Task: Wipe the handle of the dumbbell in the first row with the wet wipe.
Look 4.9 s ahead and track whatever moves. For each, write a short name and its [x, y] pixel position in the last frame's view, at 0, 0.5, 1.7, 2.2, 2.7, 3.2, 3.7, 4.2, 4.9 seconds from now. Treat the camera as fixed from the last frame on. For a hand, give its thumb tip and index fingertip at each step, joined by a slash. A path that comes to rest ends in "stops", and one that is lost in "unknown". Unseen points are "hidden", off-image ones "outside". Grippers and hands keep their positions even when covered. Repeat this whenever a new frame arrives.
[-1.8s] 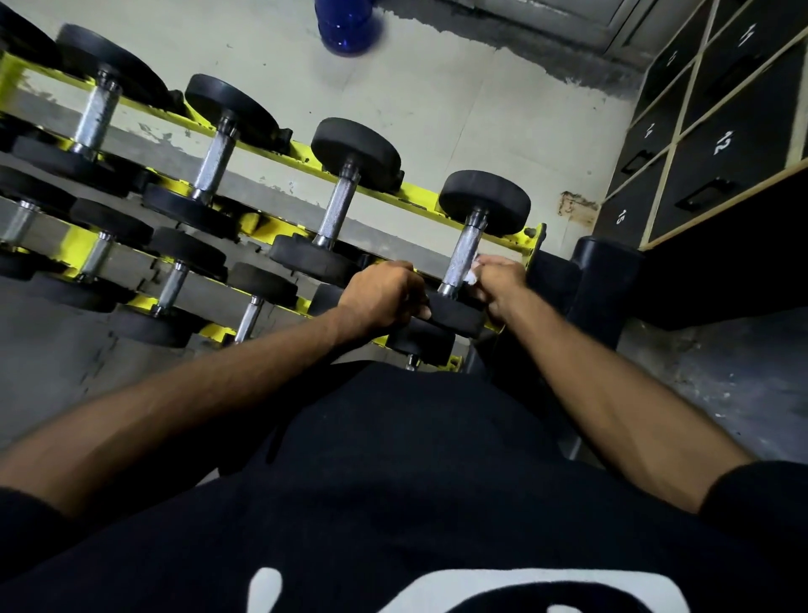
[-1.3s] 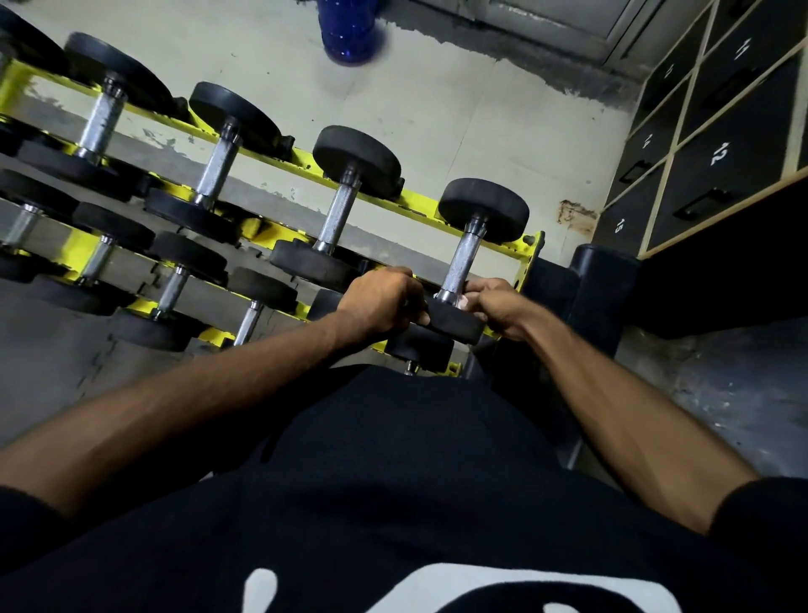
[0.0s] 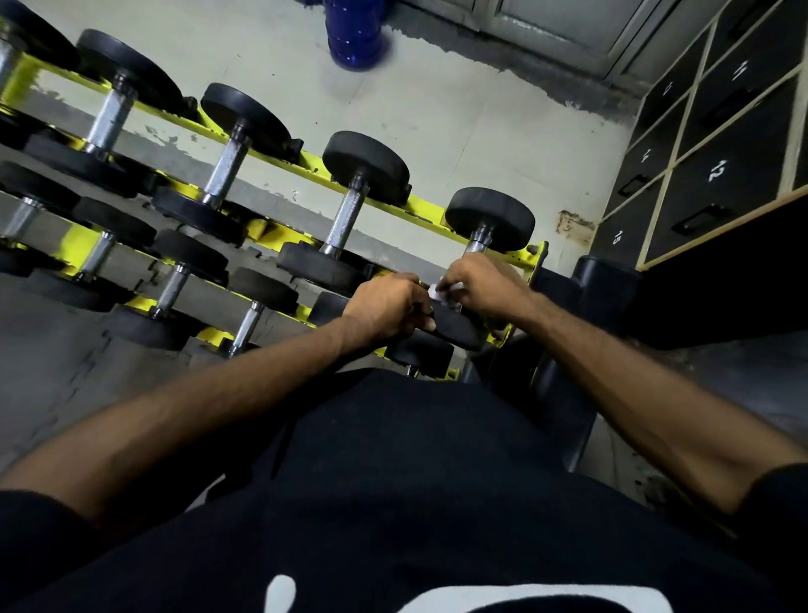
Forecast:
crumpled white wet wipe: [437, 292] hidden hidden [462, 255] [482, 272] [465, 304] [477, 289] [452, 275] [465, 277]
left hand: [437, 323]/[428, 314] [437, 322]/[428, 312] [436, 323]/[425, 309] [437, 323]/[426, 310] [436, 326]/[425, 312] [435, 326]/[429, 314] [441, 316]/[435, 298] [448, 275]/[443, 273] [436, 295]/[424, 290]
right hand: [454, 297]/[443, 291] [454, 271]/[450, 270] [476, 247]/[464, 234] [468, 259]/[465, 252] [482, 279]/[479, 268] [460, 311]/[465, 310] [467, 291]/[470, 285] [458, 274]/[452, 270] [457, 281]/[458, 276]

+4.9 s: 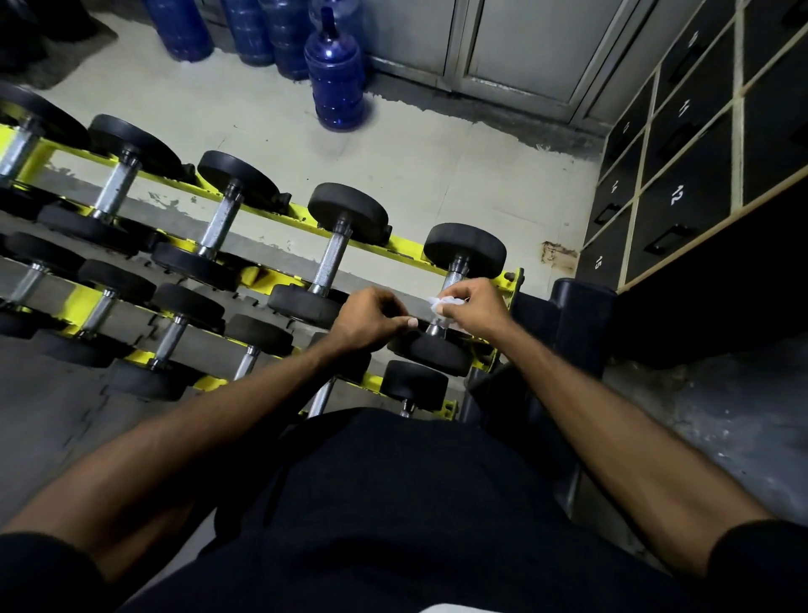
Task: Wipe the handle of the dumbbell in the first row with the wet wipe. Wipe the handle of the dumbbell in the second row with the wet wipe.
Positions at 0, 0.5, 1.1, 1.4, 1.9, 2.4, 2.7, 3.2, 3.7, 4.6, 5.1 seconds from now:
crumpled white wet wipe: [444, 305] [448, 318] [451, 333] [457, 313] [466, 281] [450, 293] [439, 300] [431, 308] [278, 435] outside outside
left hand: [418, 324]/[406, 320] [414, 350]/[388, 343] [414, 350]/[404, 337] [413, 349]/[404, 333] [412, 348]/[404, 330] [412, 349]/[403, 332] [413, 349]/[404, 330] [413, 339]/[402, 311] [281, 441]/[272, 432] outside outside
right hand: [437, 309]/[438, 305] [431, 322]/[432, 325] [452, 339]/[452, 342] [452, 338]/[441, 333] [465, 273]/[467, 272] [450, 283]/[442, 282] [441, 300]/[440, 297] [434, 307]/[426, 295] [274, 432]/[271, 424] outside outside

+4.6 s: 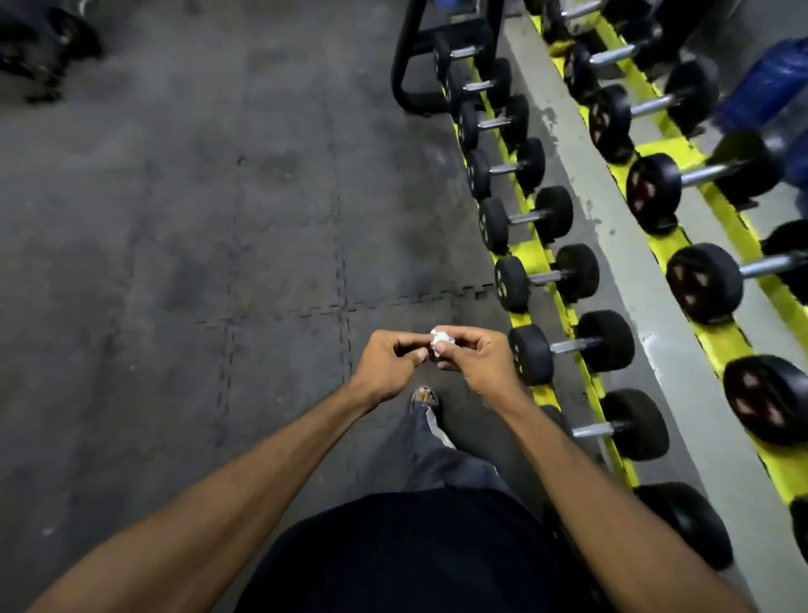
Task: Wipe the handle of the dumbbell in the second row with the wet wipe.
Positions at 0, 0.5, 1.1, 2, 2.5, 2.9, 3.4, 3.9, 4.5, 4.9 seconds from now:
crumpled white wet wipe: [441, 340] [398, 178] [369, 30] outside [455, 32] [451, 48] hidden hidden [451, 57] [452, 64]
left hand: [418, 354]/[435, 340] [367, 196]/[369, 188] [337, 38]/[338, 27] outside [442, 14]/[442, 20] [444, 42]/[442, 37] stops
right hand: [436, 345]/[436, 332] [397, 182]/[393, 172] [367, 35]/[367, 23] outside [452, 32]/[457, 31] [450, 49]/[450, 47] [450, 44]/[449, 46] [451, 47]/[448, 47] [450, 59]/[451, 57] [449, 66]/[453, 63]

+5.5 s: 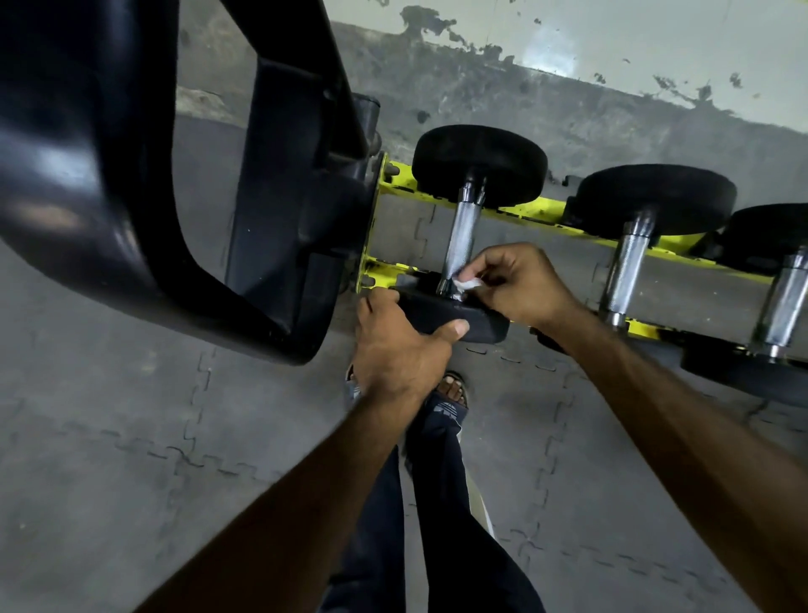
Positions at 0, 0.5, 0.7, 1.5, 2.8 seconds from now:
crumpled white wet wipe: [467, 283] [457, 265] [448, 267] hidden [443, 256]
left hand: [464, 319]/[396, 290] [464, 316]/[395, 288] [463, 316]/[396, 289] [421, 335]/[429, 310] [418, 338]/[428, 314]
right hand: [474, 290]/[464, 283] [468, 268]/[454, 261] [462, 270]/[445, 265] [453, 272]/[445, 273] [470, 276]/[448, 259]

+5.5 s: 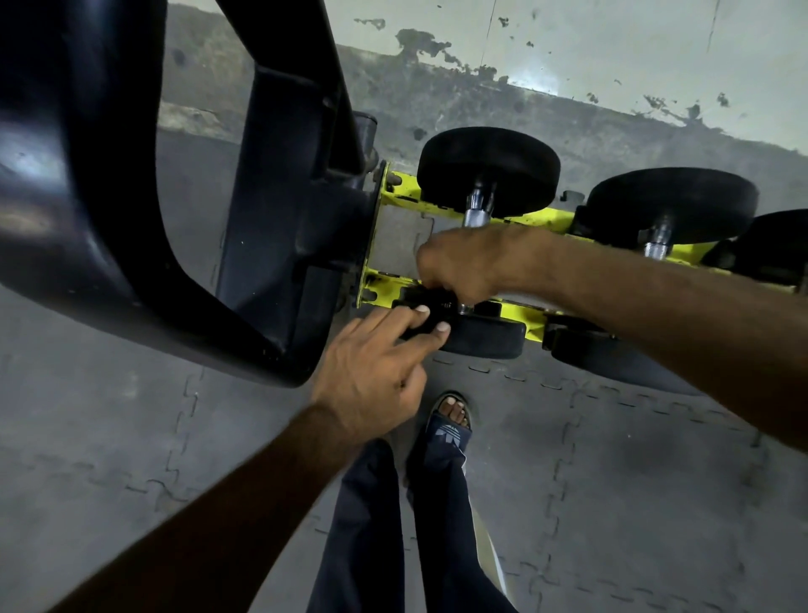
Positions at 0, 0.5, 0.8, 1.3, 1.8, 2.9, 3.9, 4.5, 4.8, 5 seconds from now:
crumpled white wet wipe: hidden hidden [485, 293] [485, 249] [474, 239] [449, 247] [479, 260] [494, 229] [493, 244] [491, 244]
left hand: [410, 364]/[436, 328] [415, 359]/[439, 330] [413, 360]/[438, 329] [417, 352]/[436, 326] [435, 346]/[438, 328] [433, 348]/[439, 328] [432, 344]/[438, 326] [431, 343]/[438, 326] [440, 340]/[439, 326] [440, 343]/[445, 325]
right hand: [462, 287]/[452, 287] [483, 298]/[466, 294] [488, 313]/[477, 298] [478, 257]/[478, 241] [472, 249]/[476, 239] [479, 254]/[471, 253] [475, 249]/[481, 240] [488, 228]/[496, 211] [487, 243]/[492, 226] [486, 250]/[491, 233]

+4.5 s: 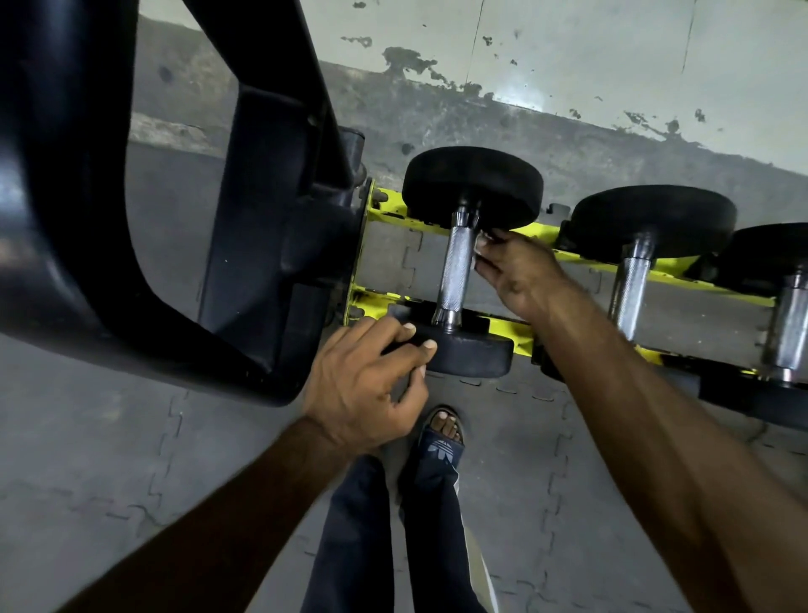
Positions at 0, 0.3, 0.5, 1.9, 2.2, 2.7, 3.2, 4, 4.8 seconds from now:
crumpled white wet wipe: [480, 245] [479, 261] [477, 261] hidden hidden [464, 224] [478, 255] [468, 249] [432, 257]
right hand: [474, 245]/[481, 228] [473, 259]/[478, 243] [473, 266]/[477, 250] [465, 249]/[445, 225] [442, 252]/[429, 249] [463, 227]/[465, 223] [473, 267]/[471, 250] [479, 258]/[464, 245] [448, 251]/[442, 254]

